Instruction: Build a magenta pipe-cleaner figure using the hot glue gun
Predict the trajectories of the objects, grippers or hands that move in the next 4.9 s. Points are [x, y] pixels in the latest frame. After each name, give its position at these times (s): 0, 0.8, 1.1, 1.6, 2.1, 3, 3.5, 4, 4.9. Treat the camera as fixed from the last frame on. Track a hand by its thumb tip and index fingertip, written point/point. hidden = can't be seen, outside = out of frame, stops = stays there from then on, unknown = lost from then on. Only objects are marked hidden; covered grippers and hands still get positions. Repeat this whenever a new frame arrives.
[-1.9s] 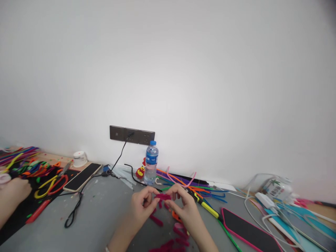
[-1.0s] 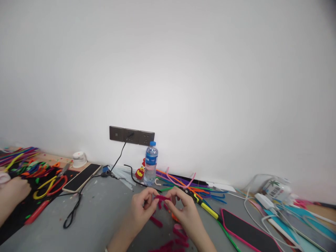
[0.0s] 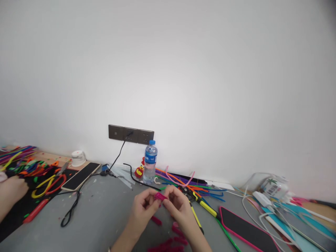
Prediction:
left hand: [161, 198]/[161, 202] [159, 195]/[157, 201] [159, 196]/[158, 201] [160, 197]/[158, 202] [160, 197]/[158, 203] [155, 196]/[155, 198] [164, 209]/[165, 203] [164, 212]/[165, 199] [162, 206]/[158, 203]
right hand: [164, 198]/[165, 200] [174, 190]/[171, 183] [166, 195]/[164, 189] [163, 197]/[162, 193] [164, 196]/[162, 189] [167, 203]/[167, 196] [166, 205]/[170, 201] [166, 206]/[171, 203] [161, 206]/[162, 198]

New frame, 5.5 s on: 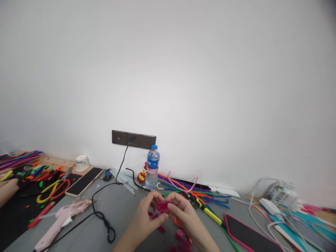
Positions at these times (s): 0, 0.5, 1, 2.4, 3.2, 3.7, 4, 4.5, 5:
magenta pipe-cleaner figure: [163, 206] [164, 201] [156, 189] hidden outside outside [109, 250] [135, 226] [138, 227]
left hand: [165, 213]/[164, 206] [163, 205]/[162, 199] [155, 189]/[151, 189] [105, 237]/[103, 235] [116, 205]/[117, 215] [135, 194]/[128, 200] [127, 203]/[118, 210] [133, 233]/[136, 221] [132, 230]/[139, 220]
right hand: [167, 203]/[166, 204] [168, 200]/[168, 201] [176, 191]/[170, 191] [168, 195]/[167, 192] [154, 207]/[155, 207] outside outside [140, 227]/[139, 223] [140, 219]/[142, 219]

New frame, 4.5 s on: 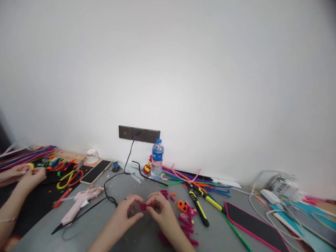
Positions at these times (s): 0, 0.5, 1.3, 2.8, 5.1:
magenta pipe-cleaner figure: [144, 206] [146, 207] [145, 204] [145, 207] [154, 174]
pink hot glue gun: [80, 200] [80, 200] [80, 200] [79, 199] [180, 178]
left hand: [142, 213]/[144, 204] [141, 212]/[146, 204] [144, 207]/[146, 204] [145, 208]/[144, 207] [155, 177]/[154, 176]
right hand: [148, 209]/[147, 206] [148, 202]/[149, 203] [148, 207]/[146, 206] [67, 228]/[69, 213] [179, 181]/[167, 180]

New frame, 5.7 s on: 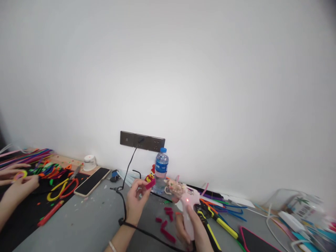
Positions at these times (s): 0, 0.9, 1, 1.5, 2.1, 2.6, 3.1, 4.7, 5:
magenta pipe-cleaner figure: [150, 184] [152, 190] [152, 189] [152, 190] [152, 190] [153, 190] [153, 191] [161, 200] [160, 199]
pink hot glue gun: [187, 200] [178, 205] [177, 206] [177, 205] [180, 204] [180, 203] [181, 202] [77, 233] [77, 233]
left hand: [149, 187]/[147, 186] [150, 195]/[152, 191] [149, 195]/[152, 191] [149, 195]/[151, 191] [150, 193]/[151, 192] [150, 193]/[152, 192] [150, 193]/[151, 193] [160, 203]/[159, 200] [159, 202]/[158, 199]
right hand: [187, 204]/[171, 203] [179, 210]/[168, 219] [179, 211]/[167, 219] [178, 211]/[167, 219] [181, 209]/[171, 218] stops

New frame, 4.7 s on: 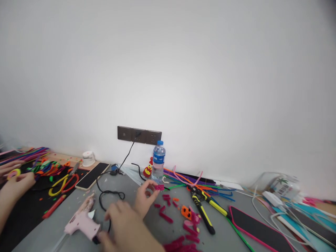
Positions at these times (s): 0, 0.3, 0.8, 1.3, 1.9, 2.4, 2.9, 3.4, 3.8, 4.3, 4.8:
small magenta pipe-cleaner piece: hidden hidden [179, 215] [166, 181] [162, 184] [161, 186] hidden hidden hidden hidden hidden
left hand: [159, 190]/[158, 188] [158, 190]/[157, 187] [158, 189]/[157, 187] [159, 189]/[157, 187] [159, 190]/[158, 188] [160, 191]/[158, 188] [159, 189]/[150, 186] [159, 188]/[152, 186] [159, 189]/[154, 184] [158, 188]/[155, 182] [155, 185]/[153, 181]

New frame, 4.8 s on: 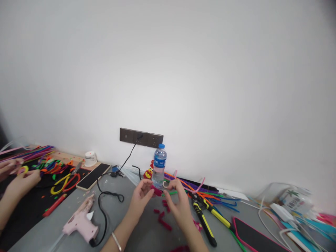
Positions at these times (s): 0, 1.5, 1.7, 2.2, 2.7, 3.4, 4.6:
left hand: [155, 189]/[153, 185] [157, 192]/[152, 187] [156, 192]/[152, 186] [155, 191]/[153, 185] [157, 191]/[153, 186] [157, 192]/[156, 189] [148, 184]/[149, 179]
right hand: [166, 190]/[167, 193] [163, 195]/[162, 196] [163, 194]/[163, 194] [161, 194]/[161, 194] [162, 193]/[161, 193] [161, 193]/[161, 193] [85, 233]/[85, 223]

